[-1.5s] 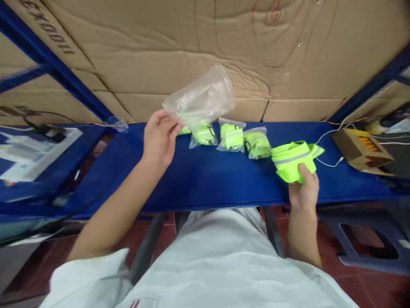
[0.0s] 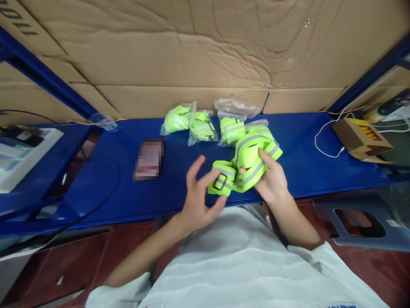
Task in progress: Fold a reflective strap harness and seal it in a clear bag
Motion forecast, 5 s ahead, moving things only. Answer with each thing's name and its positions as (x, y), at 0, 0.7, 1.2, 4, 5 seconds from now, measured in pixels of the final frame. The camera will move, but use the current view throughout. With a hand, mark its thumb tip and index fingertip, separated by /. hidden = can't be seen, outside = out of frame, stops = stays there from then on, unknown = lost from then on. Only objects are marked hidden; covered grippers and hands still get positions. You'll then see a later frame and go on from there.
neon yellow reflective strap harness: (249, 161) (253, 179) (247, 184) (275, 161) (270, 166)
left hand: (223, 194)/(219, 173) (191, 185)/(201, 171) (198, 181)/(205, 176) (215, 173)/(224, 167) (219, 181)/(225, 175)
right hand: (257, 147)/(249, 145) (303, 167)/(313, 156) (255, 144)/(250, 130) (258, 191)/(239, 178) (226, 203)/(227, 176)

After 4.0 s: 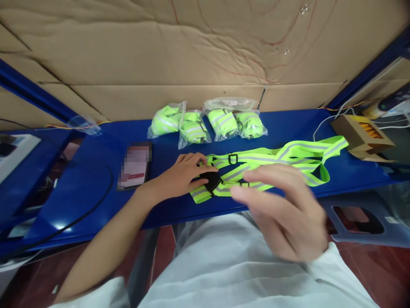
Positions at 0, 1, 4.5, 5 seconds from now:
neon yellow reflective strap harness: (272, 164) (266, 171) (259, 158) (259, 165)
left hand: (207, 179)/(217, 171) (212, 188)/(219, 181) (120, 109)/(110, 99) (135, 117)/(109, 87)
right hand: (250, 210)/(226, 199) (220, 212)/(221, 182) unknown

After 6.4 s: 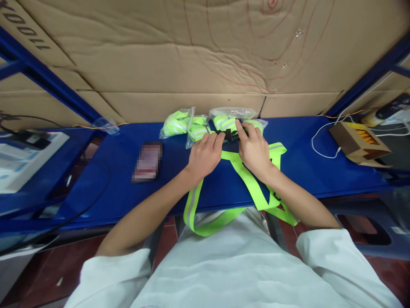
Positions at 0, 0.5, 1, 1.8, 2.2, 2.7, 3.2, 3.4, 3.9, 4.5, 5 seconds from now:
neon yellow reflective strap harness: (243, 175) (243, 176) (241, 176) (241, 177) (235, 176) (235, 178) (235, 179) (235, 177) (233, 177) stops
left hand: (218, 146)/(224, 135) (218, 147)/(224, 137) (220, 148)/(225, 138) (215, 147)/(222, 139) (220, 138)/(219, 123) (222, 137)/(222, 143) (220, 136)/(221, 144) (218, 134)/(221, 142) (232, 149)/(229, 145) (235, 160)/(237, 151) (242, 172)/(242, 165)
right hand: (245, 140)/(236, 121) (243, 142)/(236, 124) (243, 141)/(235, 124) (228, 159)/(225, 139) (237, 136)/(230, 134) (227, 139)/(229, 145) (223, 152)/(218, 143) (225, 147)/(223, 139) (228, 140)/(224, 143) (227, 147)/(224, 141) (229, 139)/(245, 148)

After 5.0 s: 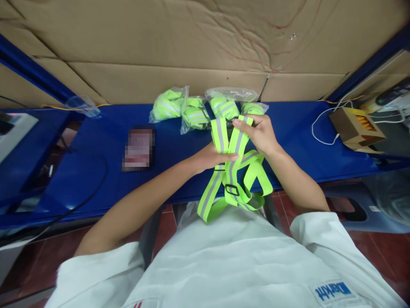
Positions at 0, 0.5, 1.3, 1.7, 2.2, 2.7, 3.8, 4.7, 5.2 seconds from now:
neon yellow reflective strap harness: (234, 167) (231, 167) (235, 167) (235, 157) (235, 164) (235, 160) (230, 154) (235, 146) (237, 140)
left hand: (245, 158)/(244, 151) (240, 155)/(238, 144) (243, 163)/(243, 150) (247, 164)/(245, 153) (243, 156)/(239, 151) (243, 162)/(240, 155) (239, 163)/(241, 165) (241, 158)/(246, 150) (227, 132)/(226, 136)
right hand: (232, 121)/(248, 133) (232, 129)/(228, 124) (221, 142)/(222, 137) (230, 126)/(240, 136) (230, 131)/(224, 130) (223, 142)/(220, 130) (235, 117)/(226, 132) (244, 120)/(240, 106) (251, 119)/(251, 100)

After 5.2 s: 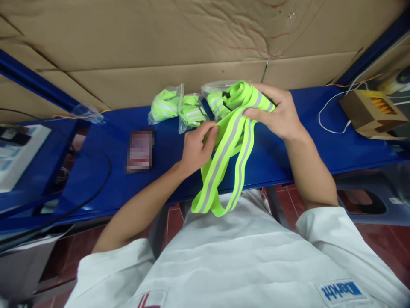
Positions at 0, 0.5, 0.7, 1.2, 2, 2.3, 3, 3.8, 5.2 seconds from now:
neon yellow reflective strap harness: (232, 137) (231, 139) (235, 138) (222, 142) (226, 149) (227, 151) (227, 145) (222, 152) (230, 139)
left hand: (221, 129)/(221, 133) (238, 156)/(234, 150) (232, 154)/(235, 149) (222, 135)/(229, 137) (237, 161)/(239, 157) (234, 165)/(237, 161) (238, 153)/(237, 144) (236, 157)/(234, 143) (237, 162)/(238, 167)
right hand: (243, 114)/(243, 92) (243, 116)/(237, 100) (250, 107)/(239, 102) (235, 112)/(235, 107) (232, 112)/(228, 113) (230, 110)/(220, 121) (234, 107)/(226, 113) (214, 146)/(211, 122) (236, 110)/(224, 124)

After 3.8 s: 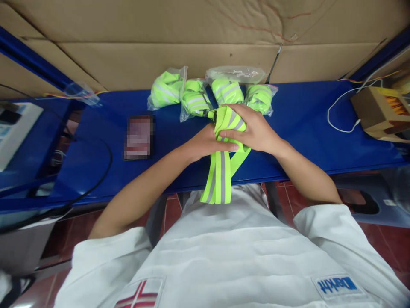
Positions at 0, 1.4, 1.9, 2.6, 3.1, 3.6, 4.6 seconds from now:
neon yellow reflective strap harness: (225, 144) (235, 130) (234, 132) (222, 140) (232, 122) (231, 113) (231, 107)
left hand: (240, 150)/(238, 135) (242, 155)/(241, 160) (237, 157)/(234, 167) (237, 156)/(238, 162) (239, 147)/(240, 149) (234, 133)/(222, 136) (228, 119)/(221, 109)
right hand: (218, 137)/(215, 110) (246, 97)/(230, 113) (244, 95)/(226, 114) (220, 151)/(212, 113) (228, 122)/(229, 107) (236, 101)/(226, 103) (229, 108)/(231, 103)

